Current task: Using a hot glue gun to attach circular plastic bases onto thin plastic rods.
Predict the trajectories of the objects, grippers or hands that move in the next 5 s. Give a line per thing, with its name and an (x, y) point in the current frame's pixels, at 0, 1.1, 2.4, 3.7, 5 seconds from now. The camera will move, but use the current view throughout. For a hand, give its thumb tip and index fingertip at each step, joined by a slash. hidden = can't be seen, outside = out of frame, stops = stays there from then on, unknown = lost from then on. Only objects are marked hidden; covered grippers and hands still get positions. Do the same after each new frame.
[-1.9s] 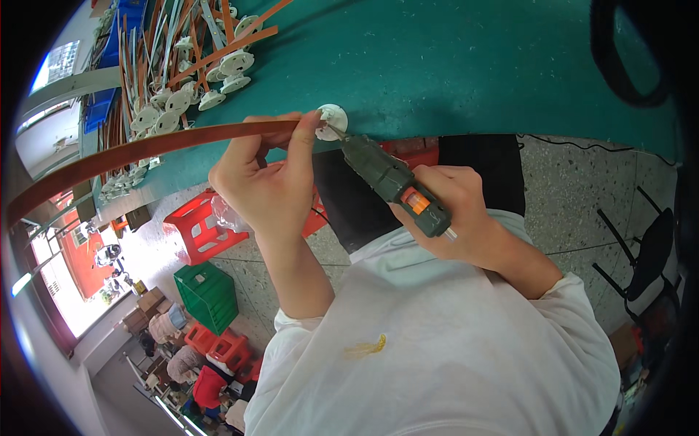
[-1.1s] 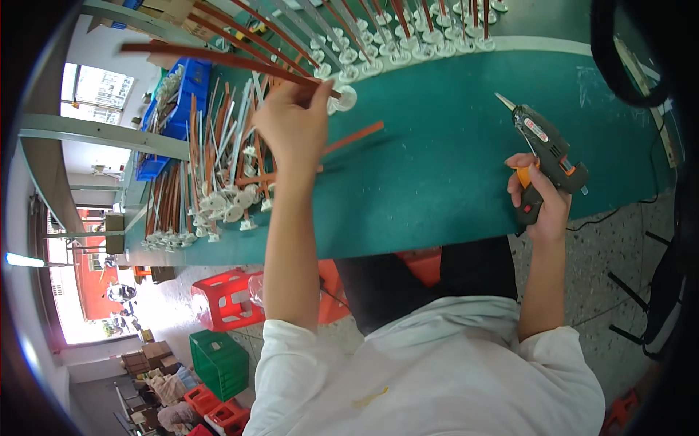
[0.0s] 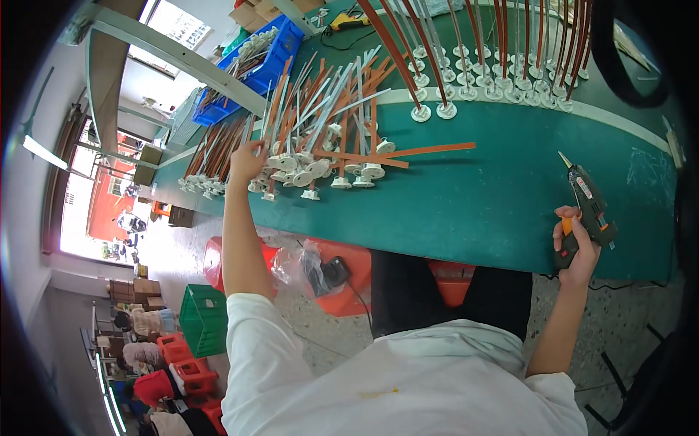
dark green hot glue gun: (587, 202) (459, 288) (427, 291) (426, 288) (448, 285)
thin brown-backed strip with round white base: hidden (310, 220) (365, 216) (347, 215) (371, 218)
left hand: (263, 146)/(255, 143) (336, 215)/(337, 204) (393, 233)/(389, 228) (394, 232)/(391, 226) (408, 230)/(400, 231)
right hand: (576, 218)/(569, 212) (454, 302)/(460, 278) (432, 310)/(437, 294) (428, 307)/(437, 295) (442, 299)/(448, 293)

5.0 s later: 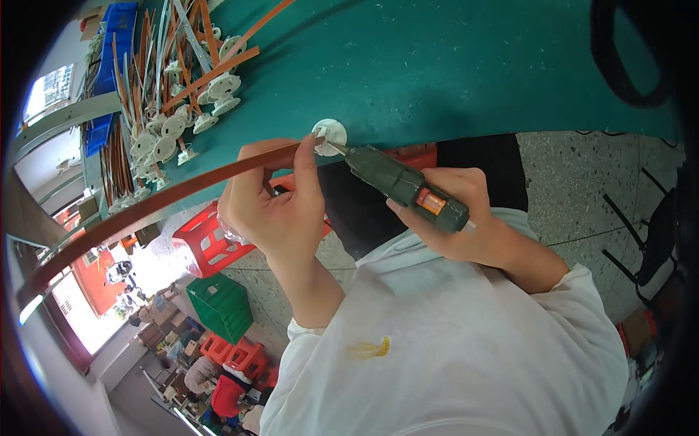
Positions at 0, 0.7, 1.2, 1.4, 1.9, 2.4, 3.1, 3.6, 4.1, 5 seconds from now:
dark green hot glue gun: (402, 185) (398, 188) (396, 191) (389, 201) (571, 40) (574, 27) (568, 25) (605, 70) (410, 203) (396, 194)
thin brown-backed strip with round white base: (180, 190) (182, 189) (183, 201) (176, 198) (81, 101) hidden hidden hidden hidden hidden
thin brown-backed strip with round white base: hidden hidden hidden hidden hidden hidden hidden (91, 187) (162, 187) (181, 187)
left hand: (303, 138)/(291, 147) (306, 142)/(291, 146) (307, 141)/(296, 151) (307, 139)/(297, 148) (224, 18)/(210, 23) outside (126, 129)/(120, 136) (122, 183)/(122, 178) (298, 140)/(288, 132) (299, 141)/(292, 132)

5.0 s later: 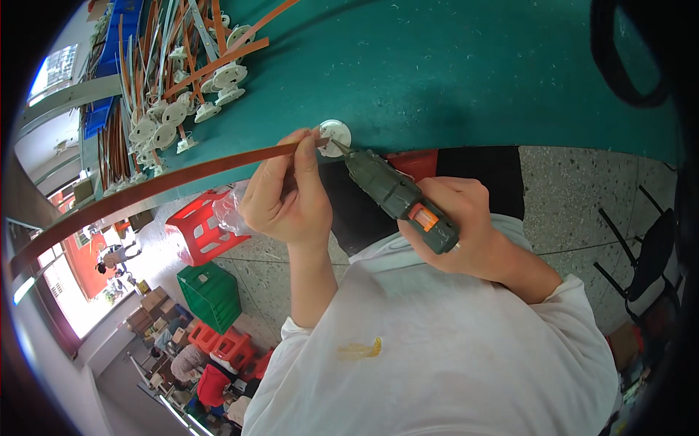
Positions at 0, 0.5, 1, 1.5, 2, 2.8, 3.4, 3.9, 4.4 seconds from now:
dark green hot glue gun: (396, 196) (393, 203) (396, 200) (393, 187) (419, 189) (408, 190) (404, 195) (399, 202) (398, 204)
thin brown-backed strip with round white base: (180, 177) (189, 184) (187, 184) (219, 203) (187, 186) (203, 217) (183, 183) (187, 176) (188, 173)
left hand: (304, 137)/(297, 127) (307, 136)/(299, 129) (310, 136)/(302, 129) (294, 143)/(293, 119) (284, 136)/(285, 125) (322, 138)/(315, 132) (323, 132)/(317, 129) stops
right hand: (404, 221)/(416, 211) (404, 224)/(414, 212) (407, 221)/(417, 211) (404, 215)/(413, 206) (423, 212)/(431, 203) (415, 213)/(419, 202) (416, 218)/(421, 199) stops

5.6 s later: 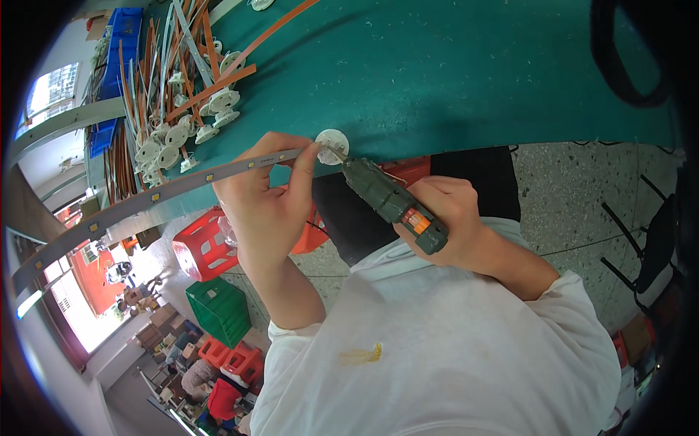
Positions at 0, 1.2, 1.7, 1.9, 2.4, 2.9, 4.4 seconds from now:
dark green hot glue gun: (391, 202) (385, 211) (434, 157) (568, 73) (602, 50) (594, 46) (590, 46)
thin brown-backed strip with round white base: (180, 187) (173, 186) (163, 191) (137, 150) hidden outside outside
left hand: (311, 145)/(304, 147) (312, 145)/(304, 147) (307, 138)/(301, 141) (281, 84)/(275, 84) outside outside (145, 157)/(148, 165)
right hand: (402, 218)/(409, 209) (401, 223)/(403, 204) (440, 185)/(448, 179) (561, 105)/(549, 97) (590, 62)/(576, 52) (587, 64)/(574, 54) (578, 61)/(568, 50)

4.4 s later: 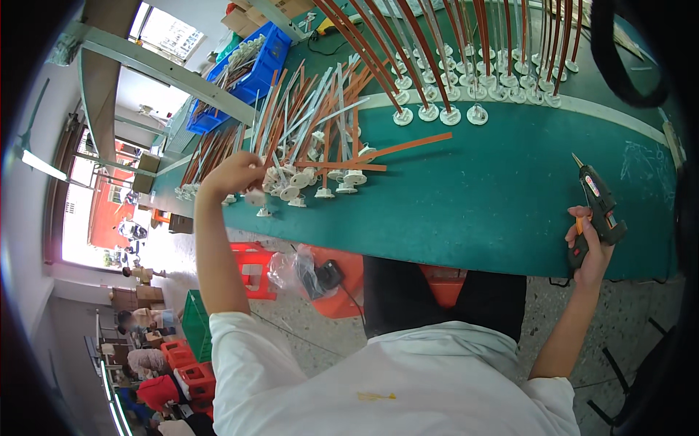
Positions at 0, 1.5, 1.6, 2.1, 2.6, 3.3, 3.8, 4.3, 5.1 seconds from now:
dark green hot glue gun: (597, 203) (431, 280) (432, 280) (429, 282) (425, 282) (433, 280) (439, 289) stops
thin brown-backed strip with round white base: (273, 147) (334, 203) (335, 203) (335, 203) (331, 203) (334, 208) (342, 204) (352, 207) (352, 211)
left hand: (266, 171)/(263, 177) (389, 228)/(386, 220) (389, 227)/(387, 221) (390, 227)/(387, 221) (390, 227)/(387, 220) (390, 229)/(390, 221) (404, 226)/(401, 222) stops
right hand: (586, 215)/(581, 208) (429, 291)/(434, 282) (427, 293)/(436, 287) (425, 297)/(435, 292) (427, 295)/(435, 293) (430, 296)/(438, 292) stops

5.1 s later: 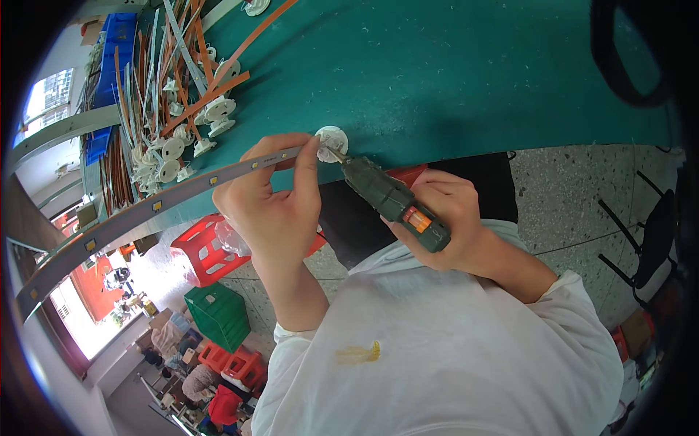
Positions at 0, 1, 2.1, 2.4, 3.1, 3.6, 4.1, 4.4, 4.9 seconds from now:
dark green hot glue gun: (393, 201) (388, 203) (617, 62) (611, 62) (604, 65) (599, 53) stops
thin brown-backed strip with round white base: (180, 193) (181, 200) outside hidden hidden hidden hidden hidden hidden
thin brown-backed strip with round white base: hidden hidden hidden hidden hidden (129, 131) (124, 129) (105, 158) (114, 258)
left hand: (310, 137)/(301, 139) (311, 138)/(302, 140) outside outside outside (134, 153)/(127, 155) (140, 149)/(136, 149) (124, 163)/(122, 164) (158, 207)/(153, 205)
right hand: (396, 220)/(406, 212) (392, 222)/(403, 214) (600, 68)/(590, 55) (596, 72)/(588, 56) (592, 78)/(585, 61) (586, 63)/(581, 51) (585, 62)/(576, 50) (584, 56)/(576, 45) (581, 57)/(571, 48)

